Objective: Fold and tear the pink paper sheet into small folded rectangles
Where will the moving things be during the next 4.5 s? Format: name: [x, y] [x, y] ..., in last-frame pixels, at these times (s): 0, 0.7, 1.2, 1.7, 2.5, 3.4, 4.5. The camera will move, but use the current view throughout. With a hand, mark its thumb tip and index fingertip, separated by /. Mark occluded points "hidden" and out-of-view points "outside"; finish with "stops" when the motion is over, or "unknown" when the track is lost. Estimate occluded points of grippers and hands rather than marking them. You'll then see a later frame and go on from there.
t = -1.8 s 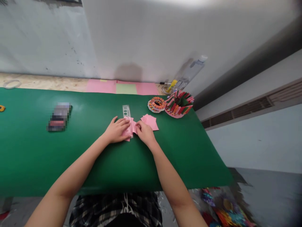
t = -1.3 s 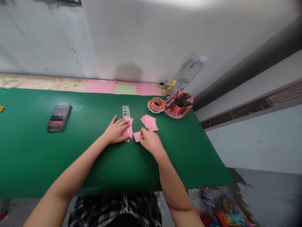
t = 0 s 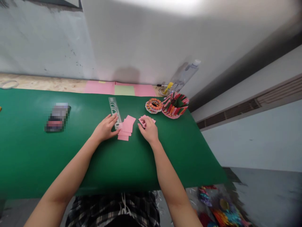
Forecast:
clear plastic stencil ruler: [115, 113] [108, 114] stops
left hand: [120, 129]/[119, 118] [123, 141]/[125, 126] [122, 135]/[126, 125] [123, 135]/[126, 125] [123, 135]/[122, 127] [121, 125]/[120, 124] [120, 126]/[122, 126]
right hand: [140, 123]/[140, 121] [127, 127]/[128, 118] [128, 129]/[127, 120] [128, 131]/[129, 122] [125, 133]/[126, 124] [127, 125]/[131, 116] [147, 122]/[155, 121]

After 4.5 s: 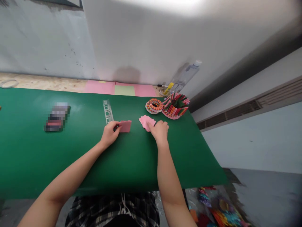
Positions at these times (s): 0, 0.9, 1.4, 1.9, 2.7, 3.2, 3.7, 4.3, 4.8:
stack of pink paper rectangles: [125, 127] [126, 129] [125, 126] [125, 127] [125, 126] [153, 123] stops
fanned pile of pink paper pieces: [147, 123] [141, 125] hidden hidden hidden hidden hidden hidden hidden
left hand: [120, 126]/[121, 126] [122, 128]/[123, 128] [121, 128]/[123, 127] [122, 130]/[120, 116] [123, 128]/[125, 119] stops
right hand: [147, 122]/[155, 122] [144, 128]/[143, 123] [132, 124]/[131, 123] [127, 128]/[128, 123] [130, 127]/[127, 122] [157, 123]/[154, 118] [155, 125]/[154, 118] [154, 125]/[152, 121] [153, 124]/[149, 122]

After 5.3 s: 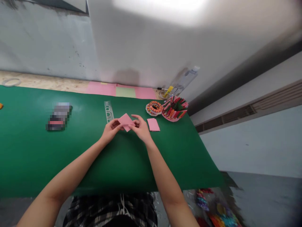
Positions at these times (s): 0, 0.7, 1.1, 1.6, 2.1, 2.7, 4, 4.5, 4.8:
small pink paper rectangle: [126, 122] [127, 131] [128, 133] [125, 129] [125, 130] [125, 129] [126, 131] [126, 132] [127, 134]
left hand: [123, 125]/[122, 121] [120, 129]/[125, 130] [127, 134]/[127, 128] [126, 129]/[124, 127] [125, 129]/[123, 127] [126, 128]/[124, 127] [125, 129]/[119, 125] [127, 131]/[120, 128] [127, 131]/[121, 128]
right hand: [129, 125]/[130, 116] [130, 129]/[127, 128] [130, 128]/[127, 127] [127, 128]/[128, 124] [127, 128]/[128, 125] [126, 130]/[128, 126] [125, 131]/[125, 127] [124, 128]/[124, 129] [126, 127]/[125, 129]

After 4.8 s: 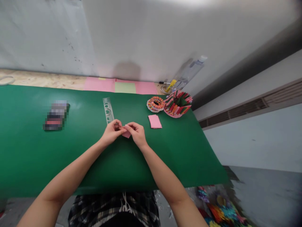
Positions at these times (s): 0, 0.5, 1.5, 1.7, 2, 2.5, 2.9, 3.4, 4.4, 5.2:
small pink paper rectangle: [126, 132] [128, 131] [127, 132] [126, 133] [128, 132] [127, 124] [125, 121] [122, 119] stops
left hand: [127, 130]/[121, 126] [128, 131]/[120, 128] [127, 129]/[126, 131] [126, 128]/[126, 130] [127, 128]/[125, 132] [124, 126]/[124, 128] [126, 134]/[130, 127] [125, 132]/[125, 124] stops
right hand: [125, 125]/[125, 127] [127, 124]/[128, 125] [125, 124]/[125, 127] [125, 125]/[125, 126] [128, 123]/[127, 126] [129, 123]/[130, 120] [128, 122]/[127, 116] [156, 125]/[153, 115] [157, 125]/[151, 117] [158, 125]/[154, 123]

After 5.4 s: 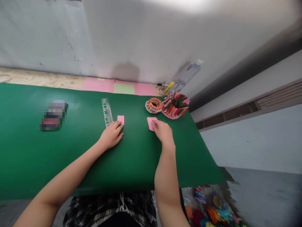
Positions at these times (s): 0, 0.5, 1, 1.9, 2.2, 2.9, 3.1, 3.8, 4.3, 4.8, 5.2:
small pink paper rectangle: hidden hidden [152, 123] [128, 128] [127, 129] [126, 130] [126, 130] [127, 133] stops
left hand: [123, 132]/[124, 126] [123, 133]/[125, 126] [123, 133]/[125, 126] [126, 129]/[125, 127] [125, 129]/[123, 129] [124, 127]/[124, 129] [126, 131]/[122, 128] [126, 132]/[117, 133] [128, 134]/[119, 134] [128, 134]/[119, 135] [129, 135]/[125, 133]
right hand: [156, 127]/[152, 121] [156, 127]/[151, 122] [156, 125]/[152, 123] [130, 125]/[129, 121] [128, 127]/[128, 123] [126, 130]/[127, 125] [126, 129]/[127, 124] [126, 128]/[126, 128] stops

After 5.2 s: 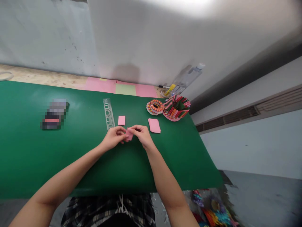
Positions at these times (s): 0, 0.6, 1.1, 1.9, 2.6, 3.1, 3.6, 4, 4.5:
small pink paper rectangle: [129, 134] [128, 130] [128, 131] [127, 132] [127, 133] [113, 124] [123, 127] [128, 121] [129, 119]
left hand: [130, 136]/[126, 134] [129, 132]/[124, 133] [130, 134]/[123, 134] [128, 133]/[123, 133] [125, 127]/[123, 128] [112, 118]/[111, 120] [122, 125]/[119, 124] [120, 124]/[119, 123] [119, 130]/[121, 124]
right hand: [128, 129]/[128, 130] [128, 130]/[130, 125] [130, 129]/[131, 124] [130, 127]/[129, 130] [127, 129]/[125, 133] [122, 139]/[122, 144] [127, 129]/[128, 128] [131, 126]/[130, 124] [130, 127]/[128, 119]

